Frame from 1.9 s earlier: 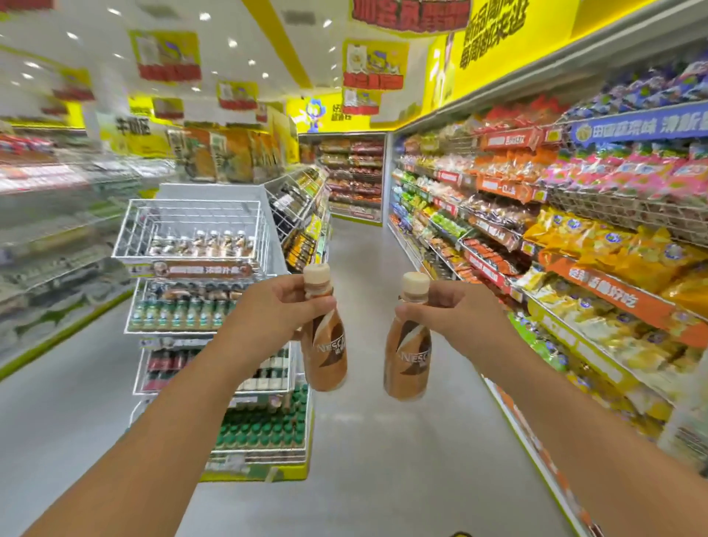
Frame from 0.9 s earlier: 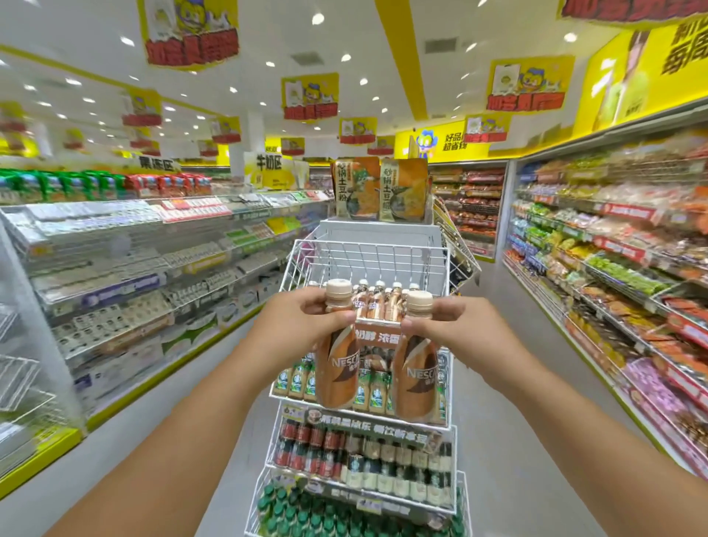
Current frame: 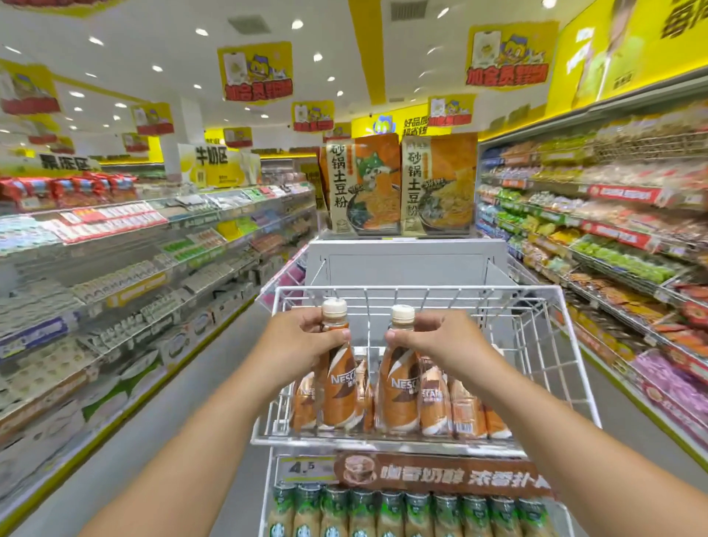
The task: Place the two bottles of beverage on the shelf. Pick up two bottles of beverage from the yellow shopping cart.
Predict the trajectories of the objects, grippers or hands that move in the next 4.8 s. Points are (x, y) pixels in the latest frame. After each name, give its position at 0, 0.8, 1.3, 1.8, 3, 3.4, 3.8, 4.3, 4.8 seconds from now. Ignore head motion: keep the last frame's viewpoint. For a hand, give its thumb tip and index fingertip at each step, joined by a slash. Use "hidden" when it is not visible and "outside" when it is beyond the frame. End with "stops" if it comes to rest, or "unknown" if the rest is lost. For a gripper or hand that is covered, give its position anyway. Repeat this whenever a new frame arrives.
Nescafe coffee bottle: (336, 368) (338, 381) (343, 392) (341, 392) (342, 398) (342, 398) (342, 398) hidden hidden
Nescafe coffee bottle: (400, 371) (370, 383) (373, 392) (371, 389) (375, 399) (375, 399) (375, 399) hidden hidden
left hand: (347, 335)/(345, 323) (350, 352)/(341, 345) (357, 361)/(337, 347) (349, 353)/(334, 336) outside/(378, 471) outside unknown
right hand: (385, 335)/(389, 338) (353, 352)/(374, 365) (358, 360)/(381, 362) (369, 347)/(378, 339) outside/(470, 483) outside unknown

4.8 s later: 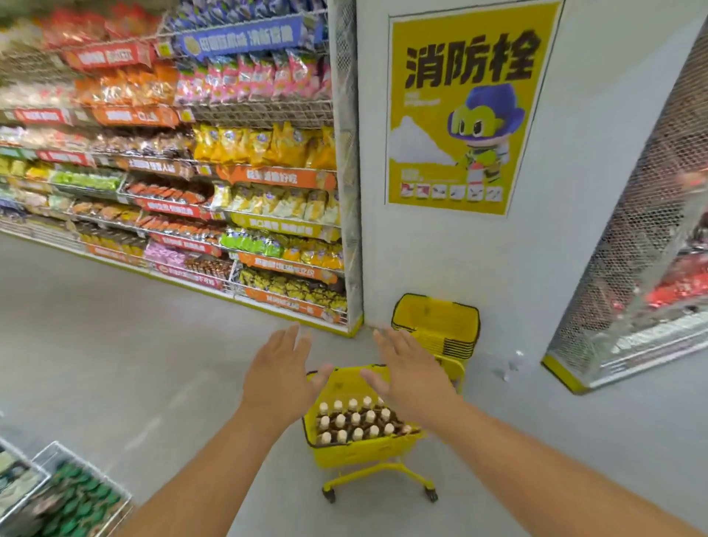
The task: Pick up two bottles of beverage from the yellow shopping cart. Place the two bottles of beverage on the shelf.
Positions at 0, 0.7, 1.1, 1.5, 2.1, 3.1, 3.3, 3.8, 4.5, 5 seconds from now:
Nescafe coffee bottle: hidden hidden (375, 399) (375, 399) (381, 404) (379, 389) (378, 364) (374, 271) (351, 200) (224, 240)
Nescafe coffee bottle: hidden hidden (388, 377) (388, 377) (394, 390) (394, 371) (395, 348) (400, 258) (396, 184) (285, 210)
left hand: (337, 362)/(313, 332) (387, 336)/(374, 326) (379, 355)/(368, 353) (383, 384)/(375, 382) (387, 402)/(381, 401) (385, 386)/(381, 381) (384, 363)/(379, 357) (378, 272)/(375, 261) (353, 186)/(345, 173) (218, 210)/(202, 197)
right hand: (365, 366)/(381, 331) (405, 327)/(415, 318) (392, 350)/(402, 343) (391, 383)/(399, 380) (389, 394)/(396, 394) (391, 382)/(395, 379) (393, 360)/(398, 357) (397, 270)/(403, 264) (382, 180)/(381, 173) (259, 202)/(254, 195)

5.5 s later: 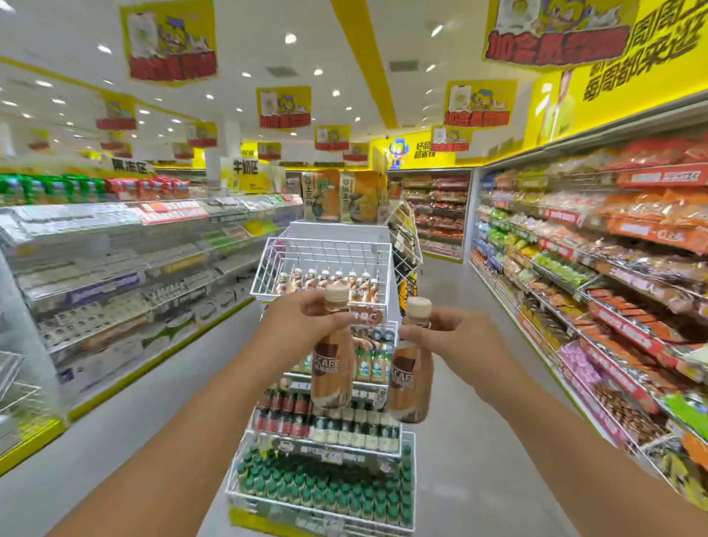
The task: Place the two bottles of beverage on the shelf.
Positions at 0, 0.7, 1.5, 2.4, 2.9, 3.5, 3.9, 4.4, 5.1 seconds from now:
Nescafe coffee bottle: (333, 350) (273, 288) (273, 270) (279, 283) (280, 292) (280, 292) (280, 289) stops
Nescafe coffee bottle: (412, 362) (332, 291) (346, 273) (375, 289) (382, 297) (379, 296) (376, 293) stops
left hand: (354, 318)/(349, 299) (285, 265)/(282, 259) (281, 257)/(279, 256) (289, 266)/(285, 269) (289, 272)/(281, 273) (287, 274)/(280, 269) (290, 276)/(281, 268) (298, 279)/(290, 273) (308, 301)/(312, 285)
right hand: (402, 331)/(403, 322) (325, 271)/(328, 272) (340, 259)/(344, 261) (367, 276)/(372, 278) (372, 279)/(386, 278) (372, 279)/(380, 278) (366, 281)/(377, 275) (352, 287)/(361, 277) (359, 319)/(381, 307)

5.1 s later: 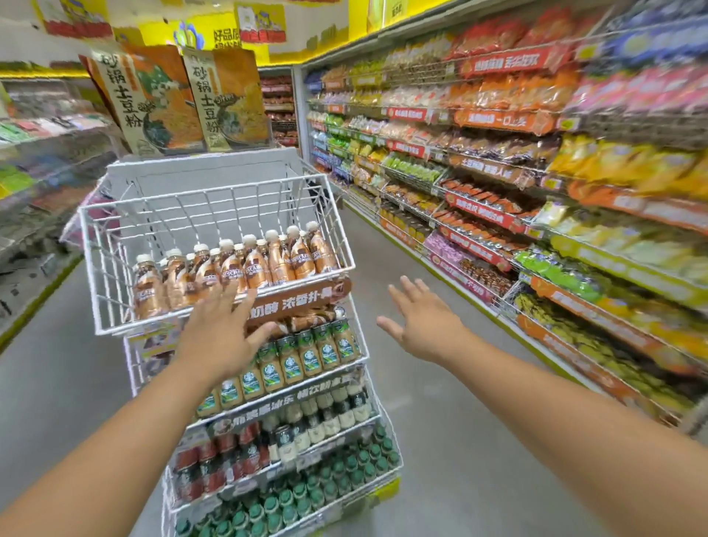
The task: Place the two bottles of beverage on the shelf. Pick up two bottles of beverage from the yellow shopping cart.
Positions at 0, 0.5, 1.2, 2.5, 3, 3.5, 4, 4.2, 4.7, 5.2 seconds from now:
left hand: (278, 318)/(260, 281) (487, 363)/(461, 313) outside outside outside outside outside outside outside outside
right hand: (384, 315)/(397, 281) (612, 394)/(626, 342) outside outside outside outside outside outside outside outside

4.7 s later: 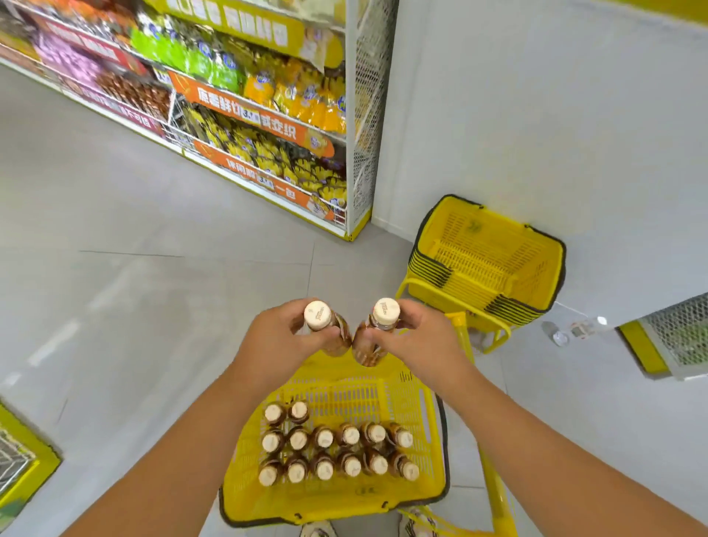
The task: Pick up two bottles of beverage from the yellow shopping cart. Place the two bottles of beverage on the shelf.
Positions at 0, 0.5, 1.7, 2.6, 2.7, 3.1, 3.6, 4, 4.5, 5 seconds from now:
Nescafe coffee bottle: (376, 331) outside hidden hidden hidden hidden hidden hidden hidden hidden
right hand: (365, 337)/(371, 317) outside unknown

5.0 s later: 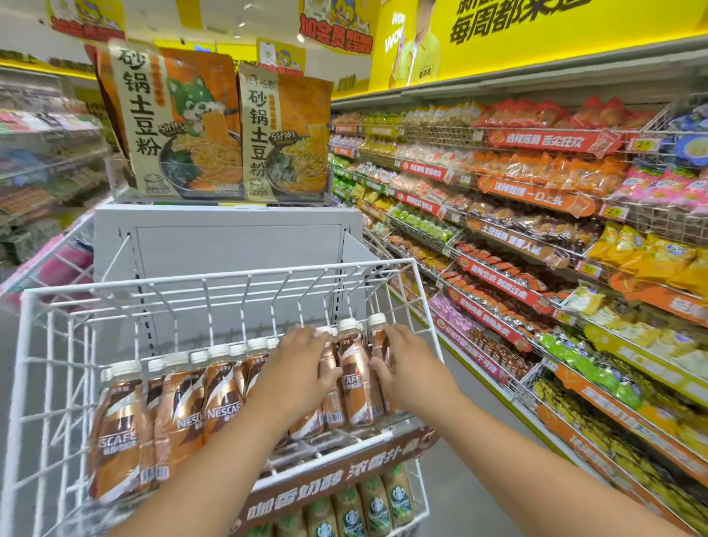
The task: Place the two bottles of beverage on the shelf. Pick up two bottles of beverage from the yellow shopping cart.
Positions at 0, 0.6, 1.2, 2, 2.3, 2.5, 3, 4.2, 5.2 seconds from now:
left hand: (342, 361)/(326, 324) (426, 459)/(392, 389) outside unknown
right hand: (373, 354)/(387, 321) (457, 453)/(455, 393) outside unknown

